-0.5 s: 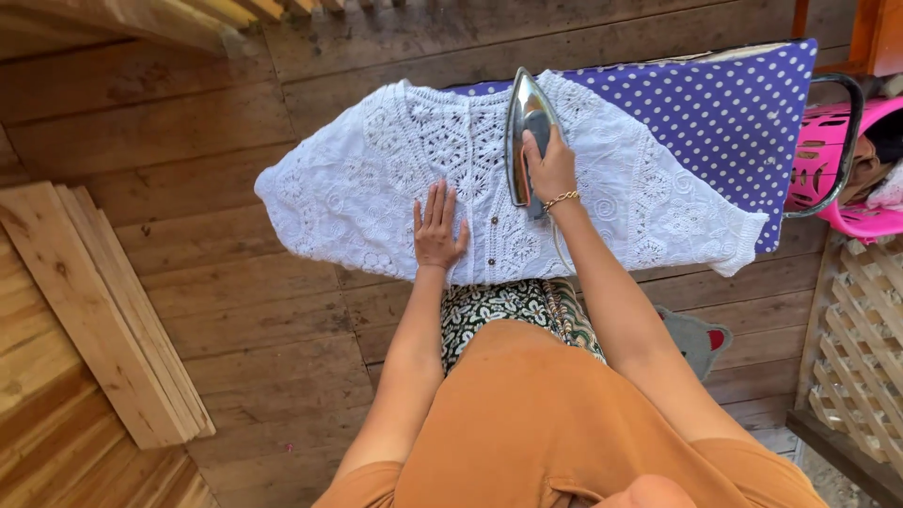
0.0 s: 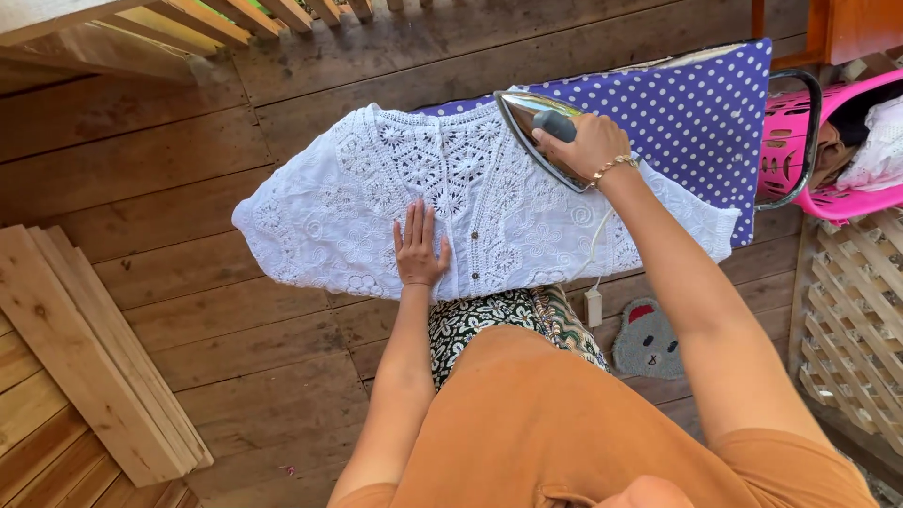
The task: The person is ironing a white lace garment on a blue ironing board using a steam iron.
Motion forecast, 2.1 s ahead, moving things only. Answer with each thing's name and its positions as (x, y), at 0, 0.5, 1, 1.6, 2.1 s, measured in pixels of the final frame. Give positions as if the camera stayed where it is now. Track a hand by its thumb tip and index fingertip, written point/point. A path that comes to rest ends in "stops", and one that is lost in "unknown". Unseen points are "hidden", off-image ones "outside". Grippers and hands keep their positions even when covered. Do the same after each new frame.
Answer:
silver and grey steam iron: (556, 137) (550, 129) (564, 130) (577, 199) (595, 158)
left hand: (443, 237)/(431, 204) (441, 236)/(428, 203) (489, 244)/(496, 214) stops
right hand: (532, 141)/(562, 145) (529, 123)/(562, 126) (546, 123)/(579, 123) (553, 211)/(583, 204) (567, 176)/(588, 163)

